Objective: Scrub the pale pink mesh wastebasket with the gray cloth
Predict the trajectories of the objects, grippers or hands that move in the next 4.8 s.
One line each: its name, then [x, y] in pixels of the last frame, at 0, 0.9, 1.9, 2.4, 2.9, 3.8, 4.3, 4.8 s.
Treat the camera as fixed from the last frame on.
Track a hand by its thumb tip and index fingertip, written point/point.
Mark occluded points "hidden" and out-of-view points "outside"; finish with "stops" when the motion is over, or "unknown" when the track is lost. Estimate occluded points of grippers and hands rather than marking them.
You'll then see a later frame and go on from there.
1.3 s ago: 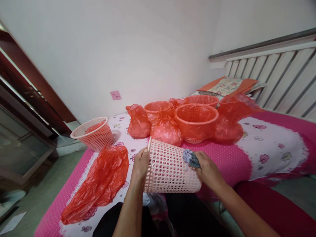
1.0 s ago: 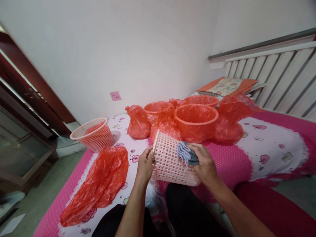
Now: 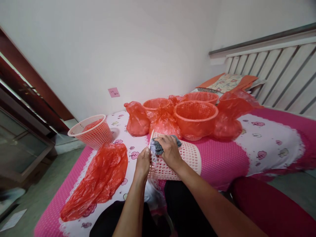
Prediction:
pale pink mesh wastebasket: [174, 158] [172, 158] [167, 155] [166, 153] [164, 151] [161, 148] [161, 149] [162, 151]
gray cloth: [164, 145] [194, 161] [192, 164] [192, 160] [190, 157] [148, 143] [168, 139] [188, 144]
left hand: [151, 147]/[150, 155] [150, 147]/[149, 156] [148, 138]/[147, 144] [146, 135]/[148, 141] [148, 132]/[152, 139] [143, 130]/[152, 139] [149, 137]/[155, 140] [150, 142]/[155, 142]
right hand: [161, 146]/[153, 141] [199, 168]/[194, 156] [196, 171]/[186, 159] [192, 163]/[186, 154] [190, 160]/[183, 152] [154, 147]/[148, 142] [172, 139]/[169, 137] [190, 145]/[188, 141]

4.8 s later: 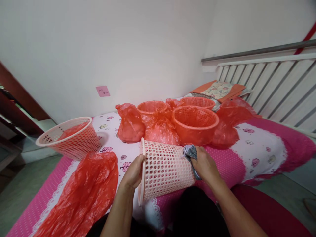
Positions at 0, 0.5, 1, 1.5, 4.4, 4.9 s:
pale pink mesh wastebasket: [166, 169] [166, 169] [166, 169] [168, 170] [152, 172] [150, 168]
gray cloth: [191, 155] [190, 155] [196, 160] [163, 153] [190, 165] [171, 186]
left hand: [150, 156]/[156, 156] [147, 147]/[154, 150] [146, 150]/[151, 152] [147, 150]/[155, 154] [125, 147]/[124, 158] [127, 146]/[126, 157]
right hand: [194, 156]/[191, 151] [193, 157]/[190, 153] [195, 157]/[193, 149] [166, 157]/[159, 148] [190, 170]/[190, 151] [163, 201]/[151, 185]

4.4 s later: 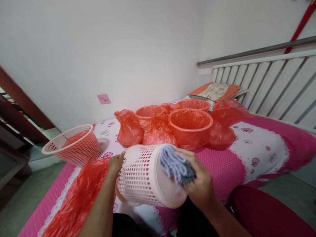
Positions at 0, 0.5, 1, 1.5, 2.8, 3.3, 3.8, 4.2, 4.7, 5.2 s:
pale pink mesh wastebasket: [150, 175] [148, 171] [149, 175] [150, 175] hidden hidden hidden [147, 166] stops
gray cloth: [177, 166] [161, 186] [156, 163] [160, 138] [190, 148] [152, 141] [160, 161] [172, 175] [180, 178] [185, 175]
right hand: [179, 170]/[177, 153] [153, 201]/[142, 186] [153, 169]/[147, 160] [161, 141]/[160, 139] [189, 146]/[189, 141] [150, 143]/[142, 141] [165, 171]/[149, 171] [177, 185]/[161, 183] [184, 187]/[173, 184] [188, 182]/[180, 179]

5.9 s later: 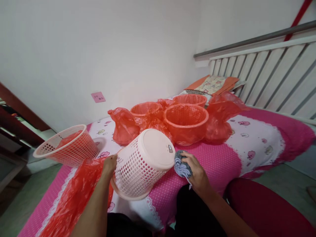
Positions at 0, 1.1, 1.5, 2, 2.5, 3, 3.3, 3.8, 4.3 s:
gray cloth: [183, 165] [177, 147] [182, 159] [182, 175] [189, 166] [197, 156] [166, 172] [167, 178] [154, 178]
right hand: [185, 168]/[180, 163] [175, 146]/[173, 141] [180, 155]/[178, 149] [179, 163]/[177, 162] unknown

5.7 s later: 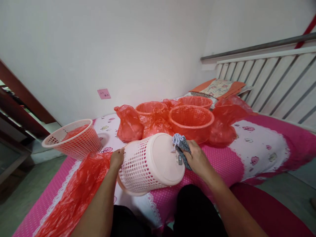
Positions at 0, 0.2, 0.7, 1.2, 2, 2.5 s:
gray cloth: [182, 148] [186, 154] [187, 170] [174, 175] [207, 152] [197, 168]
right hand: [183, 147]/[179, 145] [186, 151]/[183, 147] [185, 161]/[186, 159] [170, 172]/[171, 169] [211, 148]/[207, 140] [196, 155]/[194, 151]

